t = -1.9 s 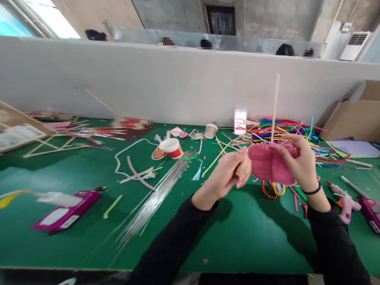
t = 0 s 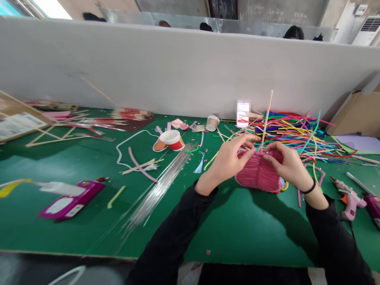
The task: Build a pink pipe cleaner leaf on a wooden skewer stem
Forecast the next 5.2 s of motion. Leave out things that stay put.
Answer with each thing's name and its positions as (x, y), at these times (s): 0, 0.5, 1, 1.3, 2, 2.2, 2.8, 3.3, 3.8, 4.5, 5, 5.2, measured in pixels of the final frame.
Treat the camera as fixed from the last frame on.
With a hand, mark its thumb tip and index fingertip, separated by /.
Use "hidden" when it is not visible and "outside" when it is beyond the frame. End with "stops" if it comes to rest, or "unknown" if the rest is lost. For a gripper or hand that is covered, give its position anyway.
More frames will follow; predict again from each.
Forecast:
left hand: (254, 150)/(261, 141) (255, 146)/(258, 141) (248, 142)/(253, 142) (255, 148)/(251, 157) (256, 152)/(252, 147) (255, 147)/(252, 146) (255, 149)/(251, 147) (257, 154)/(252, 146) (257, 150)/(256, 140) (260, 160)/(261, 146) (263, 162)/(263, 145) (264, 161)/(263, 145)
right hand: (264, 155)/(264, 153) (265, 155)/(259, 155) (258, 160)/(254, 158) (258, 158)/(255, 157) (259, 157)/(253, 155) (259, 157)/(252, 157) (261, 156)/(251, 155) (260, 156)/(252, 155) (260, 155)/(263, 142) (261, 157)/(260, 154) (262, 155)/(259, 157) (266, 149)/(259, 155)

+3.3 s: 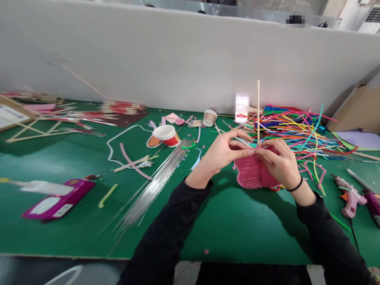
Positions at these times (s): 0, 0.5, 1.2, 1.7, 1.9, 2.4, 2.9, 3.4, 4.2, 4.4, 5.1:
pink pipe cleaner leaf on wooden skewer: (258, 170) (259, 169) (261, 174) (262, 175) (262, 176) (260, 170) (238, 145) (238, 148) (259, 172) (259, 173) (261, 175)
short pink pipe cleaner piece: hidden hidden hidden hidden hidden hidden hidden hidden (294, 162) (298, 161) (283, 163)
left hand: (258, 151)/(251, 143) (257, 148)/(255, 137) (261, 158)/(262, 143) (263, 160)/(263, 142) (264, 159)/(263, 142) (264, 157)/(262, 141) (234, 158)/(245, 148) (228, 148)/(228, 146) (254, 157)/(250, 143) (256, 160)/(254, 145) (260, 162)/(252, 143)
right hand: (260, 153)/(251, 152) (260, 153)/(263, 138) (262, 155)/(260, 152) (263, 153)/(259, 155) (267, 147)/(259, 152) (265, 151)/(263, 153) (275, 156)/(268, 148) (289, 167)/(289, 168) (293, 162)/(297, 161) (298, 161)/(302, 161) (280, 167)/(284, 164)

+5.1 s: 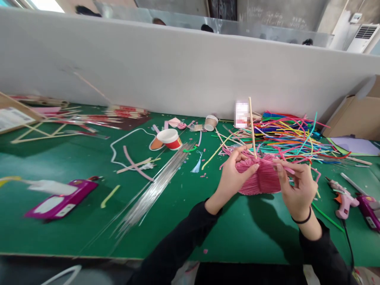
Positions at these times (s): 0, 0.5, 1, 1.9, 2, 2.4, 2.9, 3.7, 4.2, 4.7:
pink pipe cleaner leaf on wooden skewer: (259, 176) (263, 180) (281, 195) (286, 203) (285, 204) (285, 201) (277, 187) (273, 183) stops
short pink pipe cleaner piece: (279, 164) (278, 173) (298, 199) (301, 208) (301, 209) (300, 205) (289, 175) (285, 169) (279, 175) (280, 174)
left hand: (259, 164)/(251, 147) (262, 167)/(260, 152) (273, 189)/(267, 151) (282, 196)/(277, 153) (281, 195)/(277, 154) (281, 192)/(278, 157) (274, 175)/(269, 149) (272, 172)/(265, 149) (271, 179)/(274, 159) (274, 178)/(274, 179)
right hand: (276, 168)/(280, 165) (279, 175)/(279, 177) (274, 173)/(277, 179) (280, 188)/(274, 187) (281, 188)/(279, 193) (285, 185)/(281, 192) (289, 169)/(276, 156) (289, 170)/(285, 169) (283, 176)/(279, 174) (289, 177)/(285, 168)

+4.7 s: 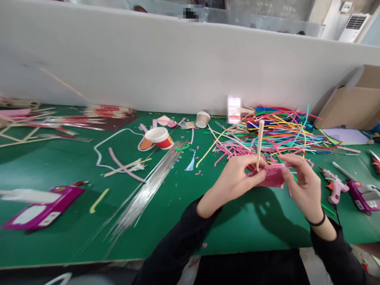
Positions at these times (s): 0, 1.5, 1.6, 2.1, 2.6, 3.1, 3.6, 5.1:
pink pipe cleaner leaf on wooden skewer: (268, 176) (259, 172) (258, 173) (258, 173) (258, 158) (241, 154) (247, 158) (248, 161)
short pink pipe cleaner piece: (273, 166) (264, 156) (264, 156) (262, 167) hidden hidden hidden hidden
left hand: (268, 171)/(268, 172) (253, 156)/(256, 149) (251, 157)/(257, 152) (252, 168)/(258, 165) (252, 160)/(248, 142) (259, 185)/(267, 188) (256, 182)/(270, 176) (251, 149)/(243, 137)
right hand: (282, 169)/(278, 161) (270, 157)/(269, 158) (272, 158)/(268, 160) (266, 167)/(258, 169) (267, 166)/(275, 155) (266, 181)/(265, 182) (266, 180)/(264, 178) (261, 153)/(256, 149)

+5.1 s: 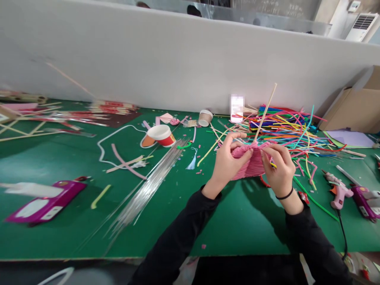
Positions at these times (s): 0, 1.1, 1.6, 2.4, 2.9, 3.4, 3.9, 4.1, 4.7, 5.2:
left hand: (254, 149)/(246, 137) (246, 150)/(243, 139) (249, 147)/(244, 137) (245, 147)/(243, 138) (244, 145)/(242, 137) (242, 150)/(242, 140) (247, 152)/(244, 145) (240, 150)/(241, 144) (235, 149)/(236, 143) (251, 153)/(248, 135)
right hand: (264, 154)/(259, 150) (245, 151)/(242, 145) (258, 155)/(253, 155) (247, 166)/(251, 155) (255, 150)/(259, 143) (250, 153)/(243, 147) (250, 152)/(242, 150) (255, 148)/(250, 148) (263, 145)/(261, 146) (254, 156)/(251, 151)

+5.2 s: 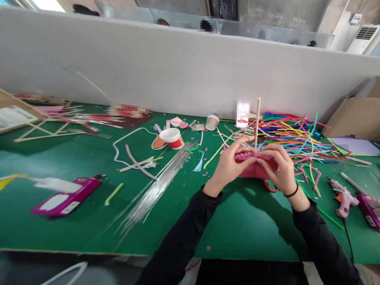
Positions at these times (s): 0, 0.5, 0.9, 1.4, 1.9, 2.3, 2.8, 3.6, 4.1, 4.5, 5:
pink pipe cleaner leaf on wooden skewer: (254, 165) (257, 167) (257, 169) (257, 171) (260, 174) (258, 172) (260, 172) (261, 170) (258, 169) (263, 170) (266, 173)
left hand: (258, 157)/(254, 139) (260, 160)/(258, 145) (258, 161)/(259, 146) (257, 160)/(259, 147) (261, 164)/(263, 154) (260, 165)/(263, 154) (261, 165)/(264, 153) (261, 164)/(261, 149) (258, 158)/(256, 144) (263, 162)/(260, 148) (268, 170)/(263, 152)
right hand: (260, 160)/(258, 155) (264, 163)/(263, 161) (261, 162)/(263, 158) (260, 159)/(262, 161) (261, 160)/(267, 167) (261, 162)/(264, 162) (262, 162)/(264, 163) (272, 157)/(275, 153) (262, 162)/(257, 159) (271, 161)/(270, 167) (276, 162)/(273, 171)

